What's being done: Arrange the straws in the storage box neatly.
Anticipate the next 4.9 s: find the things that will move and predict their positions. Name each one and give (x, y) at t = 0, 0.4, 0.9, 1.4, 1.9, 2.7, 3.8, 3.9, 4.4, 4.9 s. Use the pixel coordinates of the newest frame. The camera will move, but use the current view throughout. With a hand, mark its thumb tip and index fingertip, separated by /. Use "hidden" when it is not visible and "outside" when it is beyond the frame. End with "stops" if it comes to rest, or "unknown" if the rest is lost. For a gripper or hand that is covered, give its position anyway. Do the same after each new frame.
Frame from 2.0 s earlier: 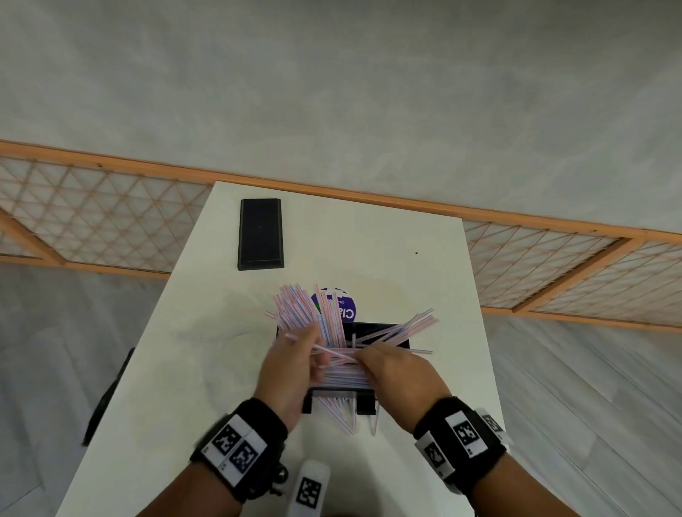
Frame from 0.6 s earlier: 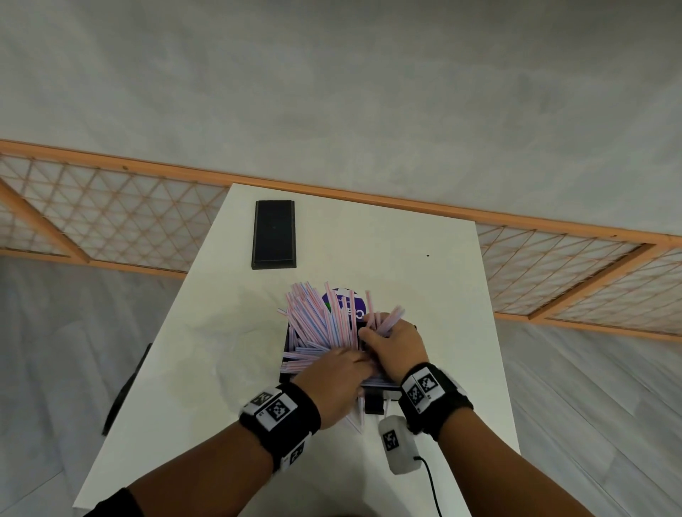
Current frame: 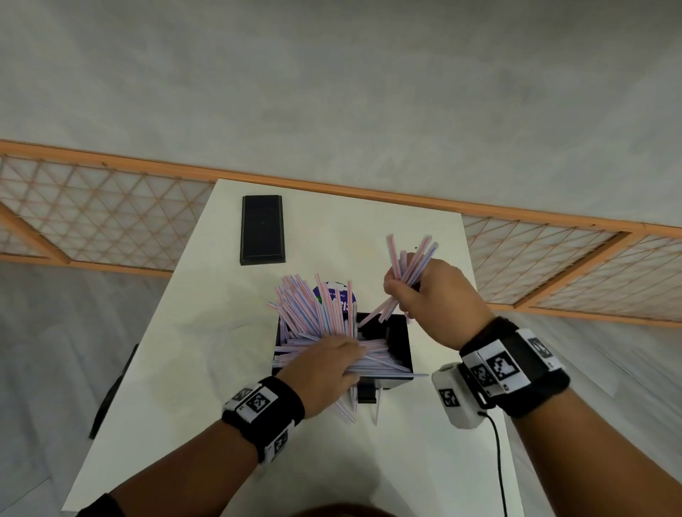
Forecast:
pink and blue striped straws: (328, 336) (320, 341) (315, 336) (324, 345) (330, 341) (327, 333) (336, 344) (341, 344) (330, 330) (328, 327)
left hand: (361, 367)/(368, 339) (307, 347)/(302, 308) (303, 337)/(297, 326) (333, 364)/(296, 310) (351, 385)/(327, 343) (341, 367)/(328, 345) (345, 368)/(325, 343) (349, 369)/(335, 339) (364, 377)/(349, 349) (365, 378)/(350, 352)
right hand: (388, 280)/(394, 293) (338, 326)/(340, 322) (331, 358)/(324, 331) (350, 392)/(356, 350) (344, 393)/(352, 354) (339, 391)/(349, 363) (375, 333)/(371, 326) (381, 328)/(373, 331) (358, 337)/(371, 343) (360, 338)/(362, 343)

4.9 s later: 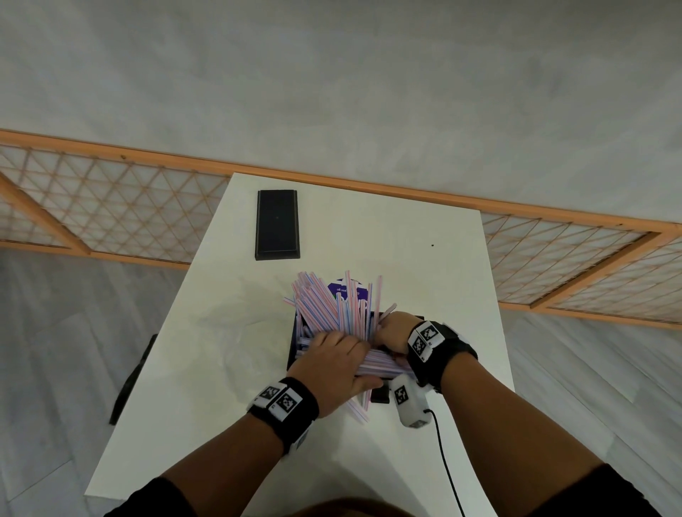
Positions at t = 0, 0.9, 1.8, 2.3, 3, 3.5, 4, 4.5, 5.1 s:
pink and blue striped straws: (343, 325) (344, 330) (344, 330) (353, 338) (358, 343) (337, 320) (342, 333) (348, 333) (345, 339)
left hand: (380, 378)/(365, 351) (379, 377)/(367, 345) (380, 377)/(367, 343) (417, 332)/(386, 276) (344, 307)/(347, 318) (355, 297)/(359, 327) (332, 305)/(307, 295) (369, 382)/(345, 337) (361, 375)/(339, 337)
right hand: (375, 337)/(378, 342) (384, 313)/(393, 325) (389, 294)/(398, 306) (412, 272)/(416, 283) (404, 300)/(396, 294) (361, 353)/(359, 340) (379, 351)/(379, 342) (359, 395)/(369, 359) (365, 399)/(369, 369)

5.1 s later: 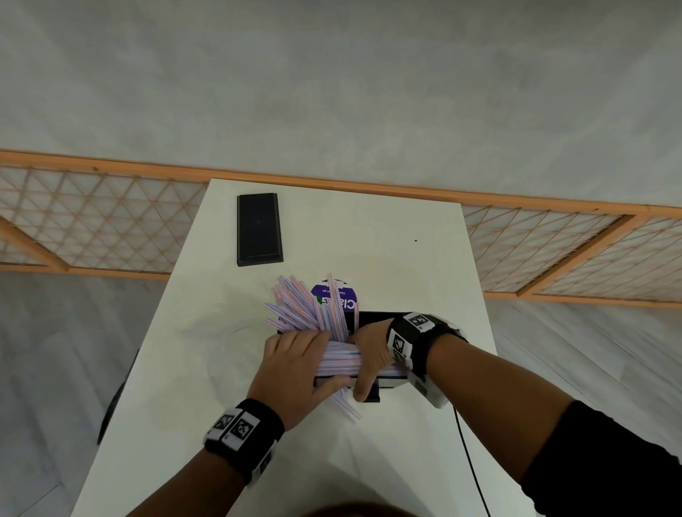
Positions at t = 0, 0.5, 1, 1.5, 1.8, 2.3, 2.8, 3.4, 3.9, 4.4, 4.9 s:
pink and blue striped straws: (330, 341) (333, 340) (342, 339) (334, 333) (335, 327) (336, 324) (346, 324) (331, 329) (328, 330) (331, 328) (334, 326)
black storage box: (343, 350) (343, 350) (348, 347) (347, 341) (347, 336) (346, 333) (347, 331) (342, 335) stops
left hand: (348, 376)/(325, 339) (342, 374)/(329, 338) (338, 379)/(346, 351) (340, 375)/(347, 348) (341, 371)/(347, 344) (341, 366)/(346, 340) (333, 334)/(343, 322) (270, 290)/(294, 295) (282, 314)/(298, 316) (284, 324)/(289, 315) (311, 332)/(298, 309)
right hand: (353, 401)/(356, 370) (356, 350)/(359, 333) (346, 417)/(362, 391) (324, 390)/(337, 395) (333, 392)/(333, 376) (343, 421)/(349, 429) (398, 464)/(413, 474) (374, 324)/(380, 322) (365, 338)/(375, 333) (381, 316)/(386, 293) (389, 319)/(387, 303)

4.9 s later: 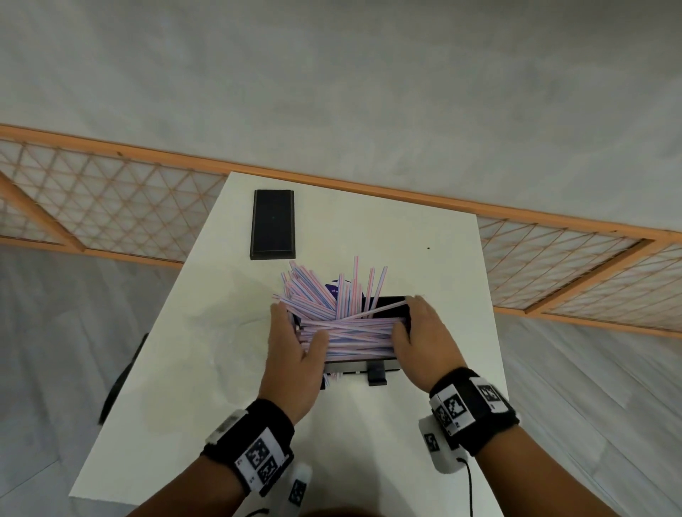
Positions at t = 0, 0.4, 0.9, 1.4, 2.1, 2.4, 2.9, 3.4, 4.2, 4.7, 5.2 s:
pink and blue striped straws: (343, 325) (346, 325) (342, 323) (331, 317) (321, 304) (316, 301) (337, 317) (315, 309) (319, 322) (331, 329) (327, 331)
left hand: (321, 329)/(310, 305) (350, 362)/(329, 317) (351, 362)/(342, 315) (356, 368)/(349, 329) (352, 365)/(352, 340) (352, 366)/(354, 337) (351, 369)/(353, 341) (351, 367)/(351, 340) (315, 362)/(306, 327) (315, 346)/(282, 315) (301, 345)/(297, 314)
right hand: (399, 323)/(398, 307) (412, 334)/(402, 322) (365, 334)/(377, 341) (347, 306)/(374, 319) (323, 307)/(338, 319) (337, 300)/(344, 317) (360, 282)/(364, 301) (327, 305)/(330, 310) (344, 333)/(333, 320) (374, 338)/(369, 321) (357, 334)/(349, 327)

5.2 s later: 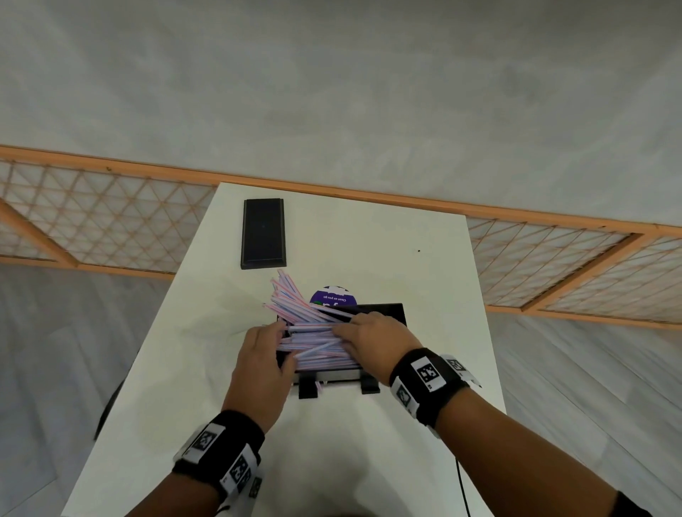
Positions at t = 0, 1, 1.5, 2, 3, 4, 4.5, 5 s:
pink and blue striped straws: (317, 339) (342, 325) (341, 317) (334, 348) (320, 347) (315, 340) (319, 342) (344, 359)
black storage box: (342, 344) (346, 333) (346, 325) (338, 360) stops
left hand: (291, 354)/(286, 323) (326, 360)/(321, 356) (330, 350)/(328, 348) (317, 396)/(320, 386) (337, 397)/(318, 353) (332, 400)/(320, 367) (330, 399)/(316, 363) (348, 387)/(319, 339)
right hand: (347, 341)/(339, 334) (349, 412)/(344, 385) (360, 404)/(354, 393) (378, 379)/(383, 377) (346, 339)/(343, 328) (318, 352)/(313, 335) (321, 347)/(318, 343) (332, 313)/(336, 319)

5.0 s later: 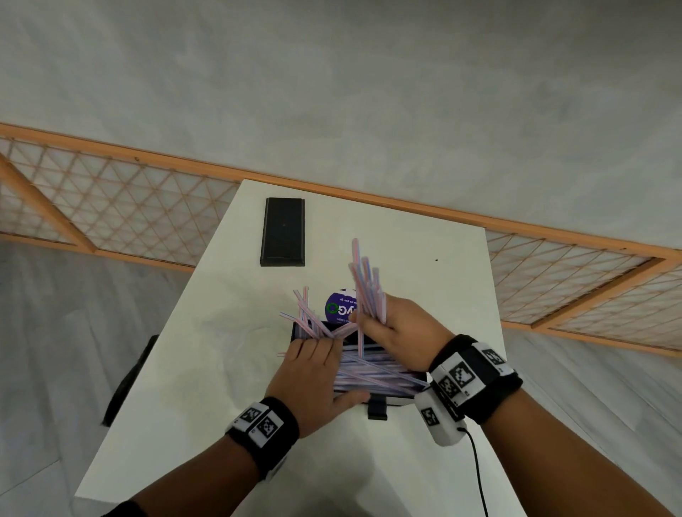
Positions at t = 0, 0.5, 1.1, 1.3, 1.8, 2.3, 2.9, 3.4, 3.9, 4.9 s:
pink and blue striped straws: (364, 362) (368, 362) (331, 356) (330, 361) (331, 360) (370, 362) (330, 343) (308, 330) (303, 333) (371, 361)
left hand: (366, 390)/(338, 341) (352, 388)/(330, 343) (343, 465)/(328, 443) (330, 480)/(315, 451) (332, 463)/(330, 455) (359, 350)/(352, 352) (348, 418)/(332, 367) (356, 384)/(348, 343) (332, 382)/(330, 355) (360, 394)/(343, 349)
right hand: (357, 316)/(360, 322) (371, 307)/(374, 321) (352, 348)/(354, 342) (364, 356)/(356, 350) (361, 367)/(361, 351) (398, 318)/(397, 325) (338, 336)/(355, 352) (299, 341)/(320, 350) (280, 340)/(299, 338) (369, 294)/(378, 311)

